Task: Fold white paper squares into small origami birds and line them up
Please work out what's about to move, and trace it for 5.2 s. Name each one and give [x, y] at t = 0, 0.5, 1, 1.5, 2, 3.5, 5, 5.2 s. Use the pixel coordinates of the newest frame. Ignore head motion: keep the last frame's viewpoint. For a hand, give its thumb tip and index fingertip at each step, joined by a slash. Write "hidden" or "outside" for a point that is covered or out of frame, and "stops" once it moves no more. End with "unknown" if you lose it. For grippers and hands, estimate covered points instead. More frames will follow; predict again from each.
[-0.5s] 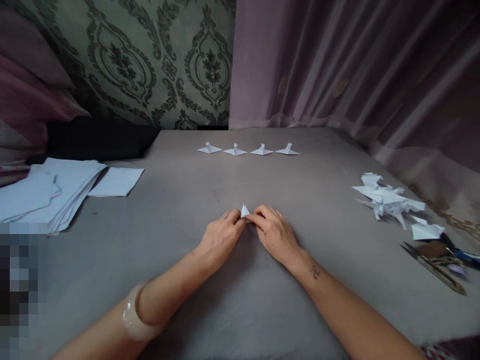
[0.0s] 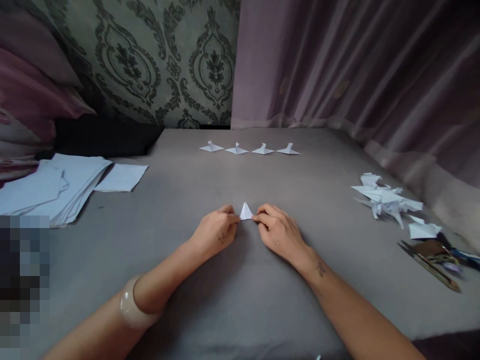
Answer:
white origami bird: [246, 212] [247, 212] [247, 222] [249, 222] [246, 214] stops
left hand: [231, 222]/[241, 224] [236, 217]/[241, 217] [236, 221]/[240, 221] [246, 223]/[245, 221] [243, 213]/[245, 214] [225, 209]/[233, 201] [244, 213]/[247, 213] [246, 211]/[247, 214]
right hand: [263, 221]/[252, 220] [262, 220]/[252, 212] [256, 224]/[252, 227] [254, 224]/[251, 219] [252, 215]/[246, 213] [268, 207]/[261, 198] [260, 211]/[255, 208] [259, 213]/[252, 211]

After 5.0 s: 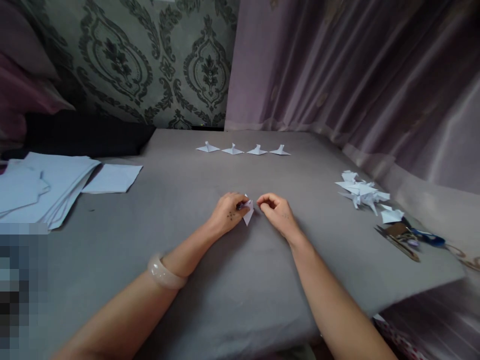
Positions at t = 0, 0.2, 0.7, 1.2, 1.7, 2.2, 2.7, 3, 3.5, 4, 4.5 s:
white origami bird: [248, 210] [249, 210] [249, 210] [248, 209] [249, 209] [250, 208] [249, 208] [249, 209] [251, 210] [253, 211] [244, 200]
left hand: [247, 209]/[250, 208] [249, 207]/[250, 210] [249, 207]/[251, 212] [251, 207]/[252, 210] [249, 207]/[251, 209] [248, 208]/[253, 208] [251, 207]/[253, 209] [251, 206]/[254, 208] [252, 207]/[256, 209] [250, 206]/[254, 211] [245, 204]/[239, 195]
right hand: [262, 206]/[257, 204] [261, 208]/[254, 207] [253, 204]/[252, 209] [253, 201]/[251, 209] [253, 201]/[252, 210] [254, 206]/[251, 209] [254, 204]/[252, 209] [252, 204]/[254, 208] [257, 206]/[259, 209] [258, 206]/[261, 210] [261, 200]/[261, 205]

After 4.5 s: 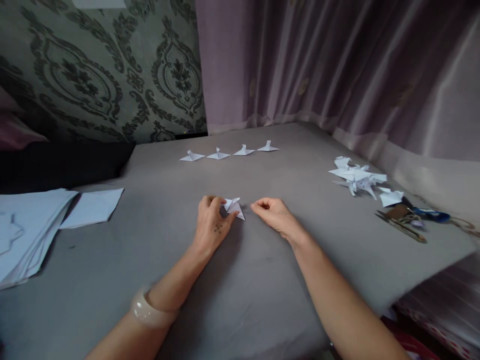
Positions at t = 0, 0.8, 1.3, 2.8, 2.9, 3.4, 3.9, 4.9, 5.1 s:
white origami bird: [234, 208] [239, 208] [239, 210] [242, 214] stops
left hand: [235, 211]/[228, 204] [225, 208]/[230, 205] [231, 219]/[231, 203] [240, 211]/[243, 210] [240, 211]/[243, 209] [238, 211]/[245, 212] stops
right hand: [251, 206]/[252, 210] [256, 210]/[250, 208] [255, 208]/[245, 204] [251, 211]/[242, 210] [252, 212]/[242, 210] [247, 211]/[243, 213] [245, 207]/[243, 212] [244, 211]/[250, 215] [244, 212]/[249, 214]

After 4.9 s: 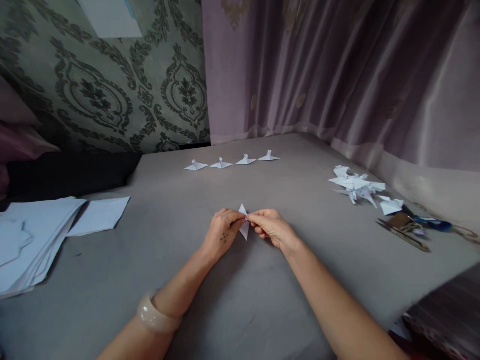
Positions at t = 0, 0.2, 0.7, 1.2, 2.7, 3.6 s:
left hand: [244, 220]/[249, 220] [243, 219]/[249, 220] [244, 218]/[248, 221] [243, 218]/[250, 222] [237, 225]/[242, 222] [241, 225]/[234, 223]
right hand: [247, 220]/[252, 223] [246, 220]/[252, 222] [248, 220]/[254, 223] [250, 222]/[254, 224] [256, 223]/[245, 220] [257, 221]/[248, 216]

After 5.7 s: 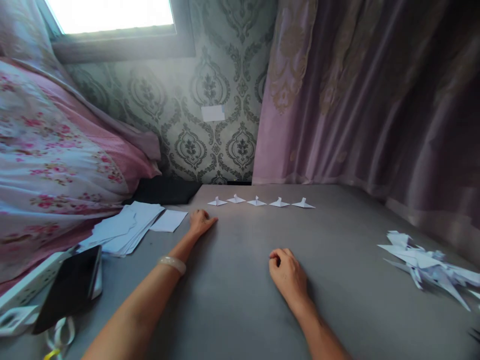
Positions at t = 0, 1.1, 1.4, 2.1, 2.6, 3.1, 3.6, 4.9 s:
left hand: [215, 218]/[208, 217] [212, 237]/[214, 231] [212, 237]/[213, 231] [220, 245]/[216, 253] [219, 247]/[207, 259] [207, 235]/[198, 248] [167, 219]/[164, 215] [166, 220]/[167, 221]

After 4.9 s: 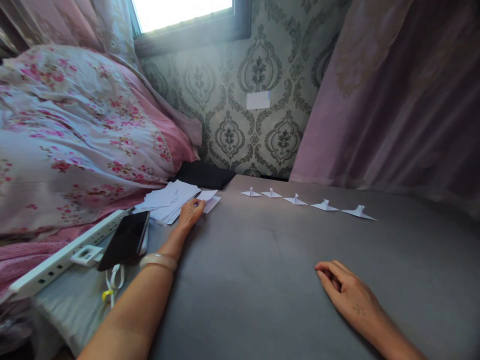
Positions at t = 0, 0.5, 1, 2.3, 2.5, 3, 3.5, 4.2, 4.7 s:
white paper square: [205, 198] [207, 198] [207, 198] [211, 199] [210, 199] [209, 199] [204, 200] [262, 207] [314, 289]
left hand: [203, 201]/[203, 203] [204, 203]/[203, 205] [205, 203]/[204, 205] [218, 198]/[207, 201] [217, 201]/[210, 200] [218, 199]/[210, 200] [221, 205]/[218, 200] [248, 195]/[247, 196] [309, 259]/[299, 260]
right hand: [319, 273]/[315, 273] [320, 273]/[315, 274] [319, 272]/[316, 273] [320, 272]/[316, 274] [321, 273]/[316, 274] [322, 273]/[316, 275] [324, 273]/[317, 276] [324, 271]/[317, 273] [325, 277]/[320, 286]

